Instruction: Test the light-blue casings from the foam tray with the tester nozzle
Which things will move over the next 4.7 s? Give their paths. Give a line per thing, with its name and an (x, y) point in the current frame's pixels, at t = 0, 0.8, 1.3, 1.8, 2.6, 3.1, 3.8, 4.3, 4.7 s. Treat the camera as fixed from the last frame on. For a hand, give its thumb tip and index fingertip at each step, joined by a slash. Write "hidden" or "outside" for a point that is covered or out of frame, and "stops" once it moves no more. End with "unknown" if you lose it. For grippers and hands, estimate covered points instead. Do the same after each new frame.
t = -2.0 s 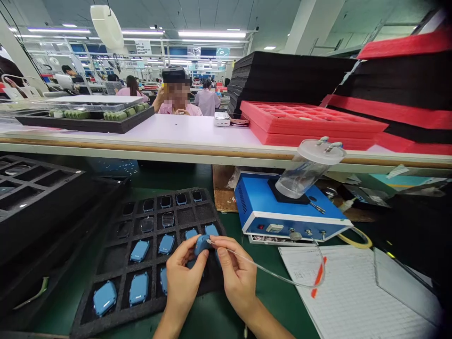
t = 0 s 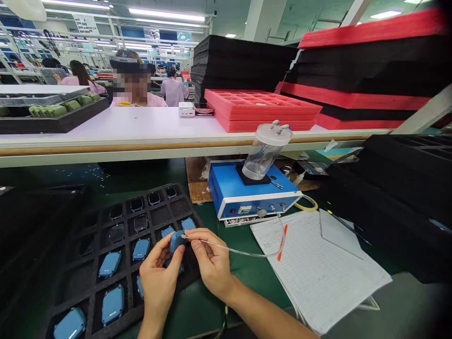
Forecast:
clear tester tube with nozzle: (247, 253) (248, 254) (249, 254) (247, 255) (246, 254) (248, 260) (238, 268) stops
right hand: (195, 241)/(186, 239) (196, 242)/(187, 240) (196, 242)/(187, 240) (195, 243)/(186, 241) (195, 242)/(187, 240) (197, 244)/(191, 236) (188, 251)/(186, 251) (188, 251)/(186, 254) (189, 251)/(187, 255)

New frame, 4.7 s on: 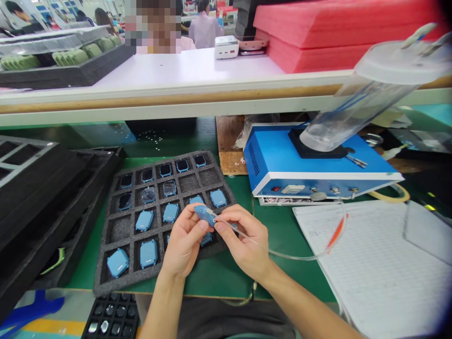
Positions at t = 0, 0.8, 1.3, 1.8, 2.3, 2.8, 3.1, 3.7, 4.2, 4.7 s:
clear tester tube with nozzle: (284, 255) (296, 274) (292, 272) (310, 241) (315, 221) (308, 232) (304, 235) (298, 235) (298, 235) (311, 232)
light-blue watch casing: (205, 215) (105, 228) (119, 233) stops
light-blue watch casing: (169, 188) (169, 188) (169, 188) (169, 188) (181, 196) (198, 206) (201, 211) (190, 217) (155, 209) (144, 202)
left hand: (211, 220)/(207, 209) (116, 231)/(108, 219) (109, 239)/(114, 225) (135, 212)/(137, 203) (170, 192)/(171, 188) (201, 214)/(197, 202) (204, 216)/(199, 206) (190, 222)/(191, 209) (157, 211)/(154, 199) (152, 201)/(147, 194)
right hand: (218, 223)/(215, 226) (238, 226)/(232, 220) (228, 223)/(226, 217) (239, 200)/(235, 196) (233, 201)/(229, 199) (232, 208)/(224, 207) (232, 210)/(223, 208) (230, 214)/(225, 211) (229, 212)/(225, 210) (232, 209)/(225, 208)

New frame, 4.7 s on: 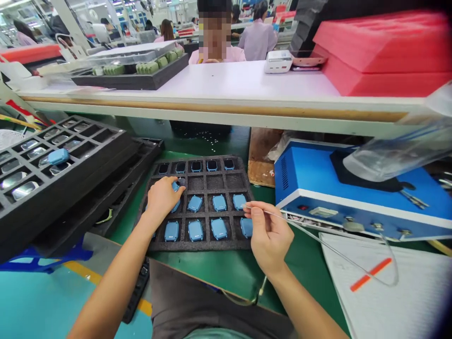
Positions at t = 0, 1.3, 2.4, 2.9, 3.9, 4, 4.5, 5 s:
clear tester tube with nozzle: (332, 249) (319, 243) (329, 246) (313, 240) (306, 235) (311, 242) (329, 241) (335, 244)
light-blue watch casing: (175, 186) (164, 174) (171, 184) (154, 179) (85, 143) (47, 122) (302, 145) (315, 166)
left hand: (182, 187)/(178, 181) (163, 176)/(161, 179) (176, 187)/(177, 181) (168, 182)/(157, 168) (106, 147)/(91, 135) (73, 124)/(53, 112) (303, 160)/(301, 131) (332, 182)/(316, 157)
right hand: (254, 210)/(248, 207) (250, 210)/(244, 209) (251, 210)/(245, 208) (249, 213)/(244, 211) (250, 215)/(244, 213) (249, 215)/(242, 213) (249, 203)/(239, 201) (253, 202)/(241, 204)

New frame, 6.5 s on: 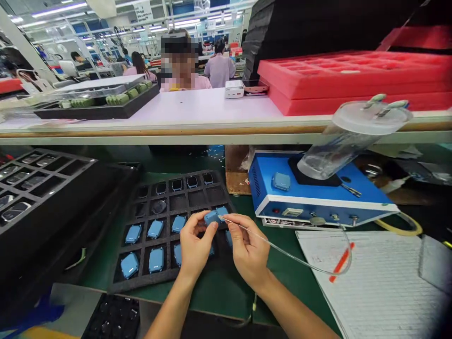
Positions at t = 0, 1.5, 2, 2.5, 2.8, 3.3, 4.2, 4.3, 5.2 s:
clear tester tube with nozzle: (293, 258) (281, 252) (288, 247) stops

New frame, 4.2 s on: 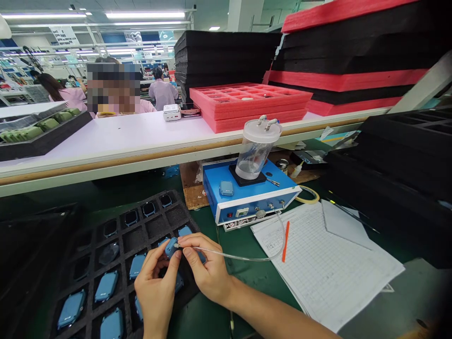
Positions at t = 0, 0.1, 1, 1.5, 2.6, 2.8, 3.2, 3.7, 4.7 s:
clear tester tube with nozzle: (243, 259) (243, 259) (244, 259) (244, 258) (248, 270) (248, 269) (253, 270) (254, 265) (249, 268)
light-blue watch casing: (171, 247) (171, 247) (171, 247) (171, 246) (173, 247) (177, 251) (177, 251) (184, 253) hidden
left hand: (179, 251)/(169, 241) (179, 251)/(170, 241) (179, 250)/(170, 241) (179, 251)/(169, 241) (174, 251)/(168, 239) (176, 254)/(172, 239) (179, 256)/(175, 237) (186, 263)/(183, 249) (218, 182)/(212, 185)
right hand: (187, 248)/(179, 249) (187, 248)/(179, 249) (187, 249)/(179, 249) (187, 249)/(178, 249) (187, 245)/(184, 233) (184, 251)/(179, 253) (188, 255)/(180, 260) (193, 253)/(192, 262) (188, 252)/(183, 256)

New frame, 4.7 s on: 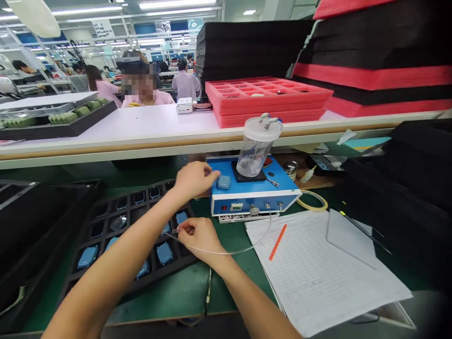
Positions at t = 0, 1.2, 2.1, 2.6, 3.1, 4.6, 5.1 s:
clear tester tube with nozzle: (230, 253) (221, 271) (219, 269) outside (230, 326) (205, 236) (206, 236)
light-blue watch casing: (223, 182) (167, 229) (171, 233) (150, 235) (153, 228) (164, 229) (164, 229)
left hand: (214, 174)/(209, 176) (167, 227)/(169, 217) (168, 232)/(173, 228) (156, 234)/(154, 229) (146, 231)/(150, 220) (163, 234)/(161, 225) (163, 234)/(161, 224)
right hand: (179, 231)/(174, 233) (177, 233)/(176, 237) (168, 237)/(178, 231) (196, 257)/(192, 266) (211, 329)/outside (174, 227)/(167, 226) (173, 228)/(166, 227)

